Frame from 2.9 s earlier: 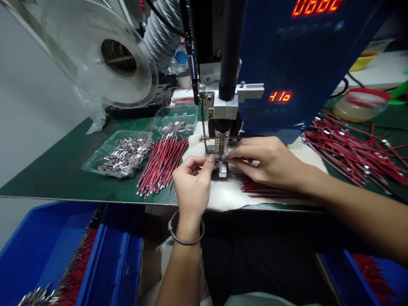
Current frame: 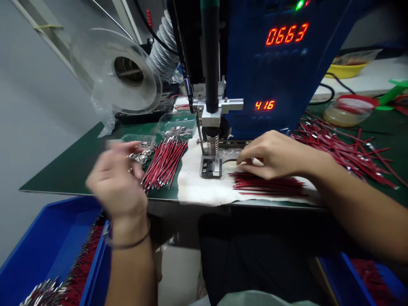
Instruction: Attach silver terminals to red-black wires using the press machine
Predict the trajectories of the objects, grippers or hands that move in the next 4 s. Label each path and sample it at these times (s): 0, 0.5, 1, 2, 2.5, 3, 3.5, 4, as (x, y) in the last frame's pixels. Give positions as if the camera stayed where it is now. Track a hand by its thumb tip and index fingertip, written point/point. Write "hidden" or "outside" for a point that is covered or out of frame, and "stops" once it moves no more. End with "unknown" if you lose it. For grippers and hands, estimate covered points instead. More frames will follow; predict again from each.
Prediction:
red-black wire: hidden hidden (231, 161) (222, 158) stops
silver terminal: hidden hidden hidden (204, 154) (212, 158) stops
right hand: (243, 167)/(243, 170) (249, 172)/(248, 178) (242, 165)/(237, 168) (226, 160)/(222, 161) (224, 160)/(221, 159) stops

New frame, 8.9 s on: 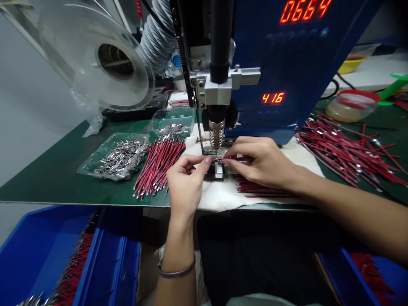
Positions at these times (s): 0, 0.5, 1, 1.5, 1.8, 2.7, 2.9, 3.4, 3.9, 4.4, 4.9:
right hand: (227, 160)/(225, 161) (229, 162)/(222, 161) (230, 162)/(224, 163) (231, 162)/(223, 163) (230, 162)/(223, 163) (229, 161)/(223, 163) (229, 161)/(223, 163) (227, 161)/(221, 162) (227, 161)/(222, 163) (230, 162)/(224, 160) (240, 165)/(233, 167)

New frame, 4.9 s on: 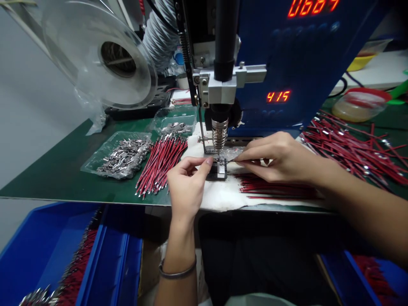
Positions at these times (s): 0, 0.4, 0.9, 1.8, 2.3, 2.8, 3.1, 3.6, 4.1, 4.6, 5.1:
red-black wire: (232, 161) (233, 159) (230, 159) (224, 160) stops
left hand: (213, 158)/(209, 161) (213, 158)/(209, 162) (214, 159)/(212, 162) (215, 159)/(213, 161) (215, 160)/(213, 162) (211, 156)/(213, 165) (210, 156)/(212, 167) (210, 155)/(212, 166) (210, 155)/(213, 164) (208, 155)/(213, 160) (203, 157)/(210, 160)
right hand: (243, 165)/(236, 167) (242, 163)/(235, 163) (237, 162)/(231, 163) (231, 163)/(224, 163) (230, 163)/(223, 163) (231, 162)/(225, 164) (231, 162)/(225, 163) (232, 162)/(226, 164) (231, 162)/(226, 164) (232, 160)/(226, 162) (234, 162)/(229, 164)

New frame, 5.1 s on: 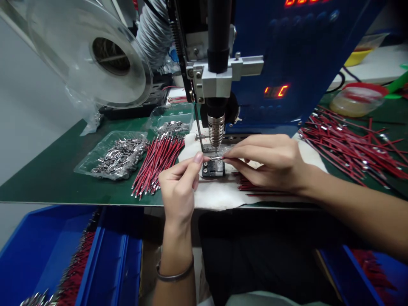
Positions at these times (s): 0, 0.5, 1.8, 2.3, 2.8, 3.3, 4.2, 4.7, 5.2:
red-black wire: (222, 158) (226, 163) (236, 148) (233, 173) (211, 178) hidden hidden hidden hidden
silver terminal: (214, 158) (219, 164) (228, 146) (220, 171) (178, 150) hidden hidden hidden hidden
left hand: (200, 155)/(207, 158) (193, 152)/(199, 170) (186, 156)/(197, 179) (247, 184)/(245, 208) (205, 176)/(209, 184) (158, 149)/(152, 154) (129, 150)/(122, 150) (201, 151)/(201, 149) (208, 150)/(207, 149)
right hand: (232, 160)/(226, 162) (232, 166)/(229, 167) (246, 154)/(237, 160) (240, 177)/(242, 176) (251, 166)/(248, 167) (253, 176)/(256, 172) (256, 173)/(259, 177) (252, 164)/(244, 165) (247, 161)/(241, 162)

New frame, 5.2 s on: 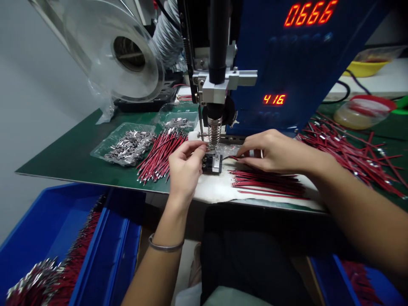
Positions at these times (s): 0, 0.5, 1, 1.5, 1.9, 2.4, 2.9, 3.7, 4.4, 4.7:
red-black wire: (235, 156) (225, 149) (222, 155) stops
silver terminal: (208, 145) (211, 150) (212, 152) stops
left hand: (207, 147)/(206, 146) (209, 151)/(208, 150) (211, 151)/(210, 151) (213, 151)/(207, 150) (213, 151)/(206, 151) stops
right hand: (241, 160)/(237, 161) (231, 151)/(228, 151) (224, 157)/(224, 157) stops

